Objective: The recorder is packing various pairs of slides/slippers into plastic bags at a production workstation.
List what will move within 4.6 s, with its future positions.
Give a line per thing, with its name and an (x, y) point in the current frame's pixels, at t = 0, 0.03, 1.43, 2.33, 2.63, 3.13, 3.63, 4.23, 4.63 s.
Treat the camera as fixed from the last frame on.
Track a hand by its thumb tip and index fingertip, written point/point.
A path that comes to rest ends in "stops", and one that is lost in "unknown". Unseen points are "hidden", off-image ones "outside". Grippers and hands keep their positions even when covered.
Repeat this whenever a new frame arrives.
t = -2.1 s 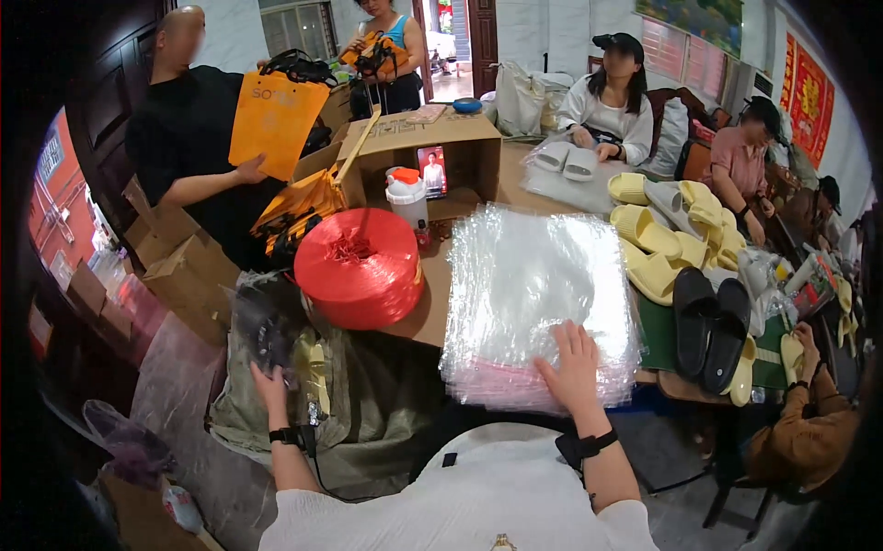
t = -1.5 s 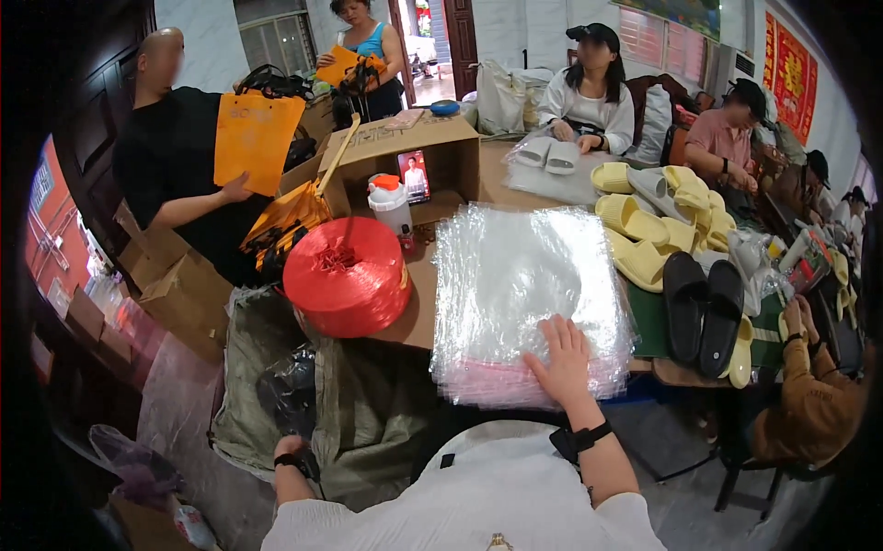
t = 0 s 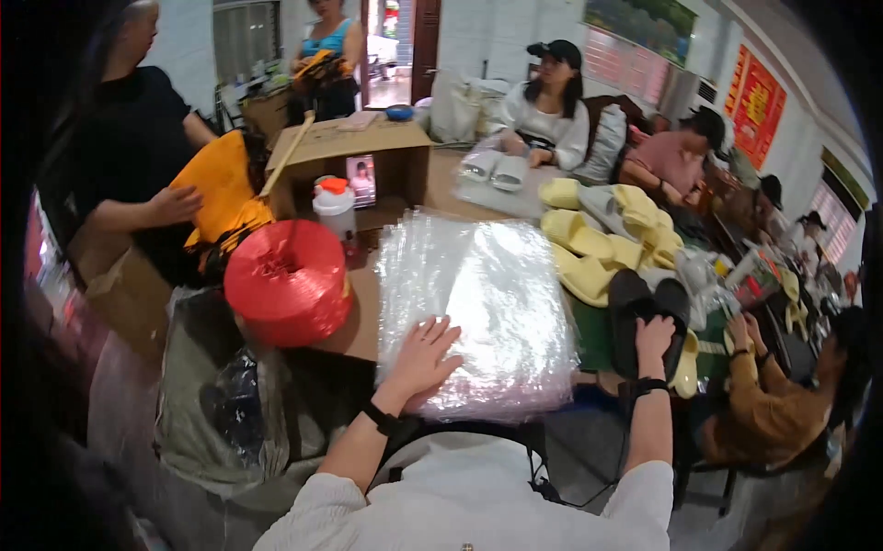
pair of black slides: (647, 320) (645, 318) (497, 328) (606, 388) (591, 397) (524, 413) (539, 400) (508, 358) (475, 299)
left hand: (456, 360)/(453, 330) (458, 361)/(456, 331) (457, 362)/(451, 332) (467, 380)/(471, 355) (465, 350)/(465, 348) (477, 353)/(479, 347) (468, 355)/(480, 338) (501, 383)/(520, 358) (488, 395)/(510, 369)
right hand: (636, 320)/(655, 321) (638, 315)/(655, 318) (494, 317)/(511, 319) (617, 389)/(622, 375) (600, 401)/(610, 382) (550, 422)/(557, 395) (548, 404)/(559, 395) (511, 366)/(524, 365) (474, 288)/(488, 289)

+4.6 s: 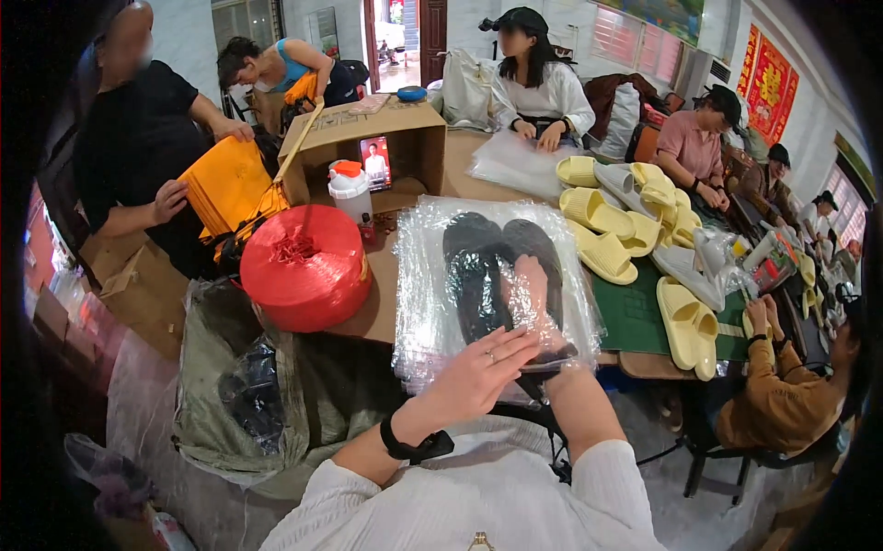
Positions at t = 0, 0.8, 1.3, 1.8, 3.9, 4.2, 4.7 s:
pair of black slides: (502, 278) (496, 285) (496, 287) (501, 293) (171, 291) (246, 331) (252, 381)
clear plastic bag: (497, 287) (497, 296) (499, 297) (501, 300) (170, 285) (244, 332) (250, 379)
left hand: (515, 375)/(537, 349) (420, 321)/(415, 346) (419, 351)/(423, 355) (439, 356)/(428, 349) (239, 352)/(218, 349) (240, 373)/(226, 358) (294, 345)/(294, 344)
right hand: (501, 267)/(515, 268) (603, 338)/(591, 345) (570, 343)/(567, 344) (571, 348)/(566, 347) (532, 343)/(551, 314) (532, 348)/(544, 324) (533, 349)/(545, 325)

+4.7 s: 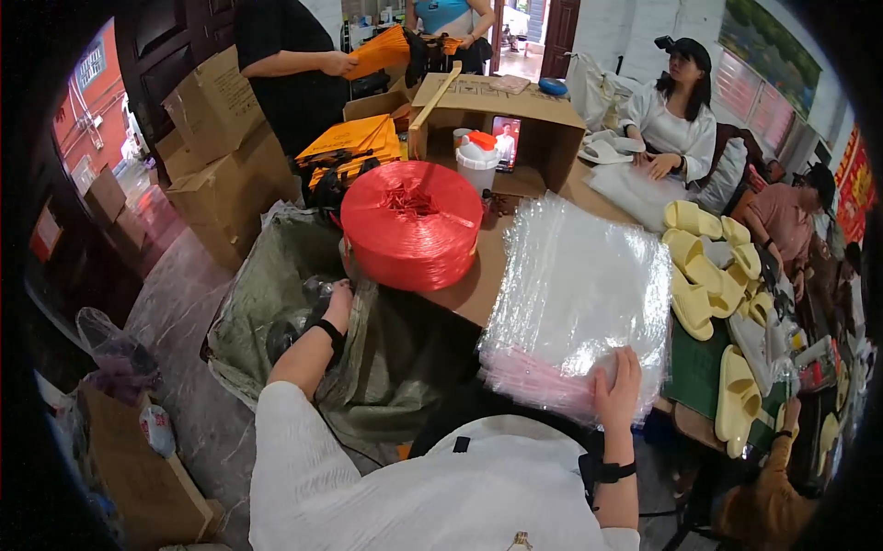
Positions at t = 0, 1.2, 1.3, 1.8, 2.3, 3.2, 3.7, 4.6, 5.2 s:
pair of black slides: (304, 320) (314, 354) stops
clear plastic bag: (304, 317) (319, 352) stops
pair of yellow slides: (737, 398) (737, 398) (737, 398) (734, 394) (711, 384) (692, 417) (682, 414) (624, 428) (622, 406)
left hand: (359, 295)/(358, 295) (568, 354)/(579, 318) (558, 355)/(566, 321) (556, 356)/(564, 323) (558, 359)/(566, 324) (563, 357)/(570, 322) (563, 385)/(579, 361) (589, 343)/(593, 341) (610, 391)/(624, 383)
right hand: (602, 372)/(621, 352) (585, 368)/(607, 351) (584, 369)/(609, 349) (728, 393)/(748, 405) (711, 383)/(719, 391) (698, 426)/(701, 420) (688, 423)/(692, 412) (623, 442)/(636, 420) (615, 407)/(621, 400)

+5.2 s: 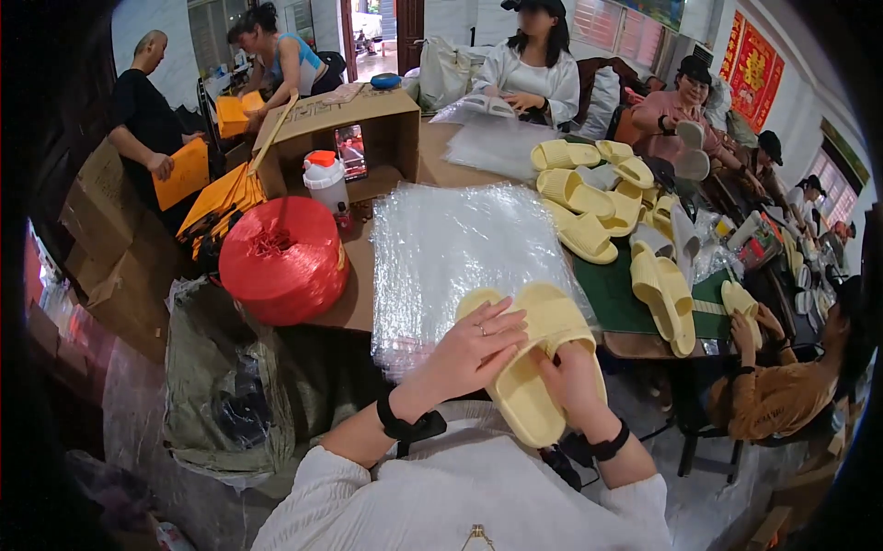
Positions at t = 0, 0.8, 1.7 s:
pair of yellow slides: (535, 358) (472, 263) (473, 271)
left hand: (512, 348)/(524, 336) (446, 353)/(460, 348) (390, 321)/(396, 326)
right hand: (535, 361)/(540, 352) (468, 280)/(485, 263) (554, 317)/(551, 321)

